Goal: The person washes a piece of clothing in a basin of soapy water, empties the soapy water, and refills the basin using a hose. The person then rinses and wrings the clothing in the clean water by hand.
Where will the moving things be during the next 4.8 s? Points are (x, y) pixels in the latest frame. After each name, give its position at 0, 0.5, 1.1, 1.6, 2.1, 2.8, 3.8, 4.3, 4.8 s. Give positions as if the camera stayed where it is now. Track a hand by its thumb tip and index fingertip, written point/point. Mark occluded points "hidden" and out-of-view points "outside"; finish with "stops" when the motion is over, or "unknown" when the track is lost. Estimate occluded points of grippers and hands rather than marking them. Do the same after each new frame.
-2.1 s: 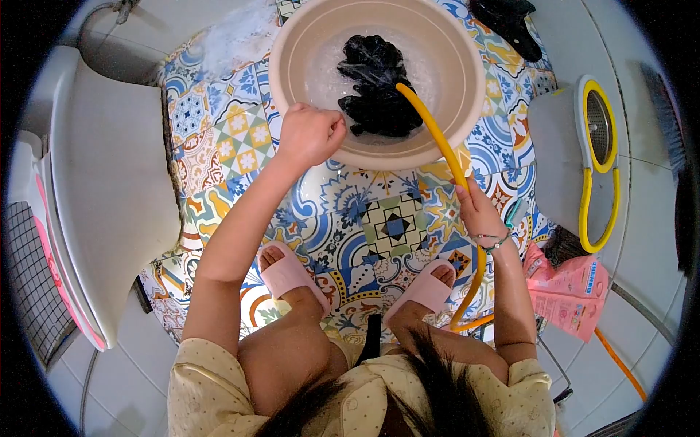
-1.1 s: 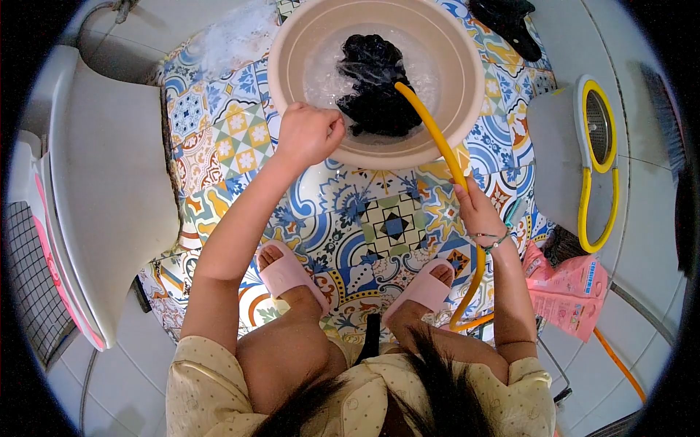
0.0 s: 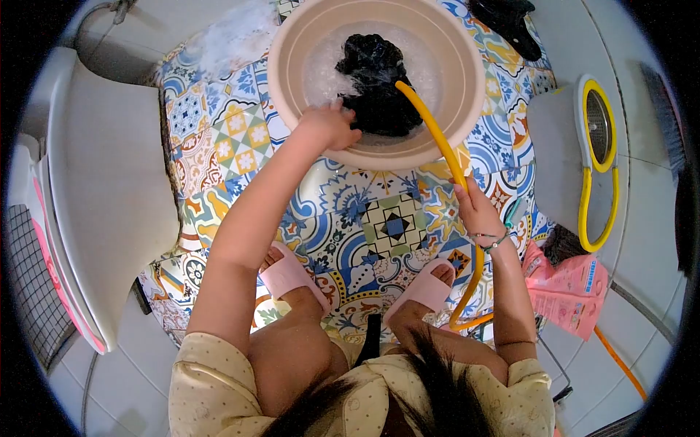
left hand: (357, 132)/(349, 115) (356, 132)/(347, 121) (355, 130)/(344, 116) (349, 134)/(333, 127) (347, 131)/(335, 123) (389, 97)/(398, 72) (380, 98)/(390, 68) (382, 99)/(392, 71) (381, 101)/(390, 74)

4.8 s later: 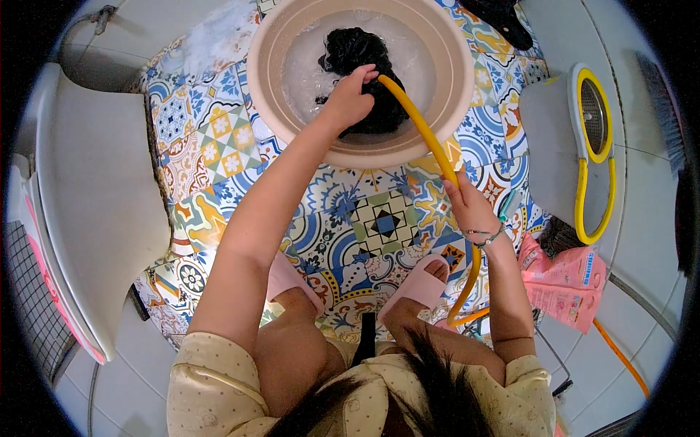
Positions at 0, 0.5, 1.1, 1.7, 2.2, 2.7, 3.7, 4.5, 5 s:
left hand: (365, 96)/(374, 68) (359, 97)/(366, 74) (356, 95)/(358, 73) (358, 96)/(366, 77) (359, 97)/(372, 78) (360, 95)/(367, 74) (355, 94)/(353, 71) stops

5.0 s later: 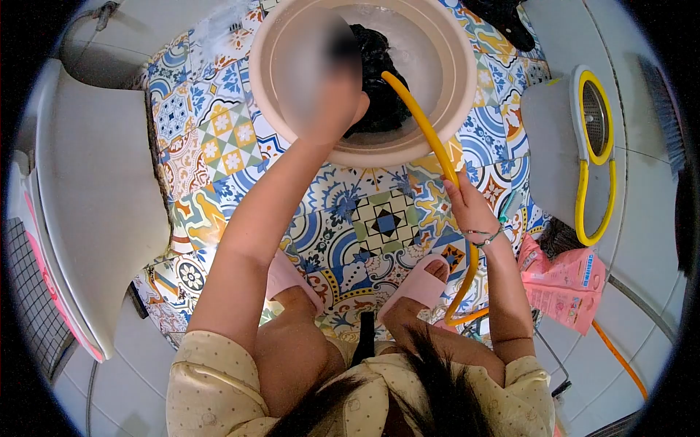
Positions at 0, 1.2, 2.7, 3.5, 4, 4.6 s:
left hand: (357, 93)/(356, 69) (358, 93)/(356, 68) (361, 107)/(355, 70) stops

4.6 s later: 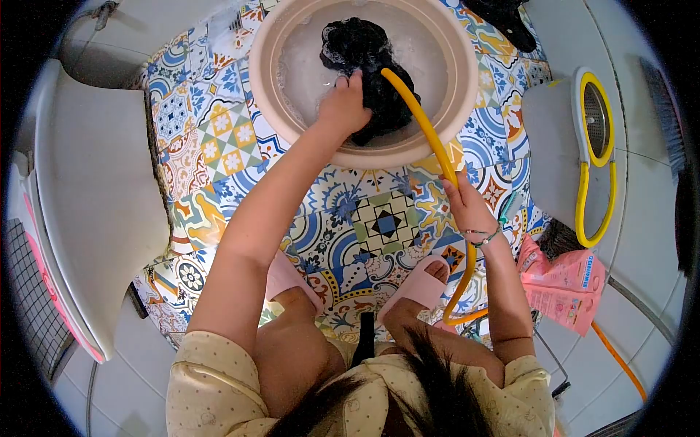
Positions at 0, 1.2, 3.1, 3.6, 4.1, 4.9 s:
yellow hose: (451, 177) (450, 177) (487, 145) stops
left hand: (366, 110)/(356, 70) (354, 96)/(349, 64) unknown

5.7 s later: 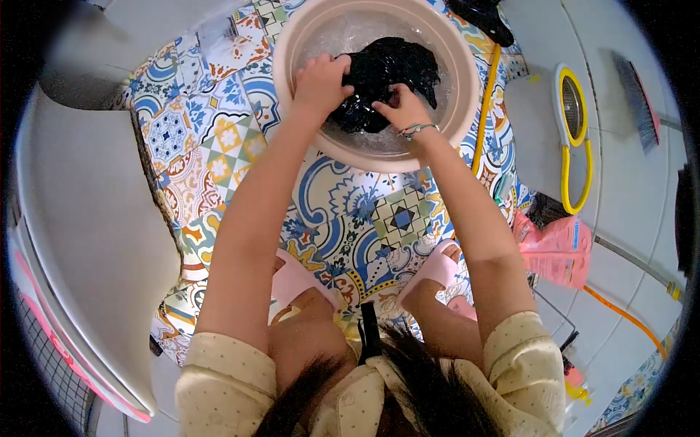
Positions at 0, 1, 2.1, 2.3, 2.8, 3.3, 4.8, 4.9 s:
black garment: (381, 80) (476, 63) (374, 77) (369, 74) (369, 68) (368, 80) (407, 92) (398, 99)
left hand: (348, 90)/(343, 72) (537, 12)/outside (363, 59)/(363, 29) (368, 62)/(374, 32) (368, 57)/(365, 31) (361, 83)/(362, 58) (352, 84)/(338, 76) (355, 93)/(340, 84)

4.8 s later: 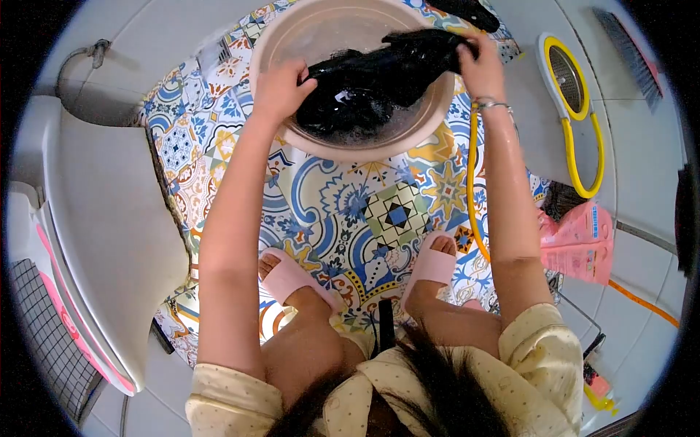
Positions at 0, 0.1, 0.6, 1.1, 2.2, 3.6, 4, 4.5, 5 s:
black garment: (374, 83) (368, 92) (359, 98) (362, 59) (385, 100) (352, 104) (354, 101) (408, 81) (381, 76)
left hand: (315, 82)/(302, 77) (319, 90)/(305, 84) (332, 120)/(330, 100) (306, 26)/(297, 18) (334, 129)/(345, 110) (321, 153)/(333, 132) (383, 177)/(395, 147) (346, 113)/(342, 91) (301, 37)/(305, 35)
right hand: (458, 46)/(462, 37) (434, 67)/(436, 48) (389, 99)/(380, 78) (456, 38)/(456, 17) (448, 95)/(438, 70) (421, 125)/(414, 100) (403, 170)/(371, 117) (491, 81)/(478, 60) (505, 70)/(484, 53)

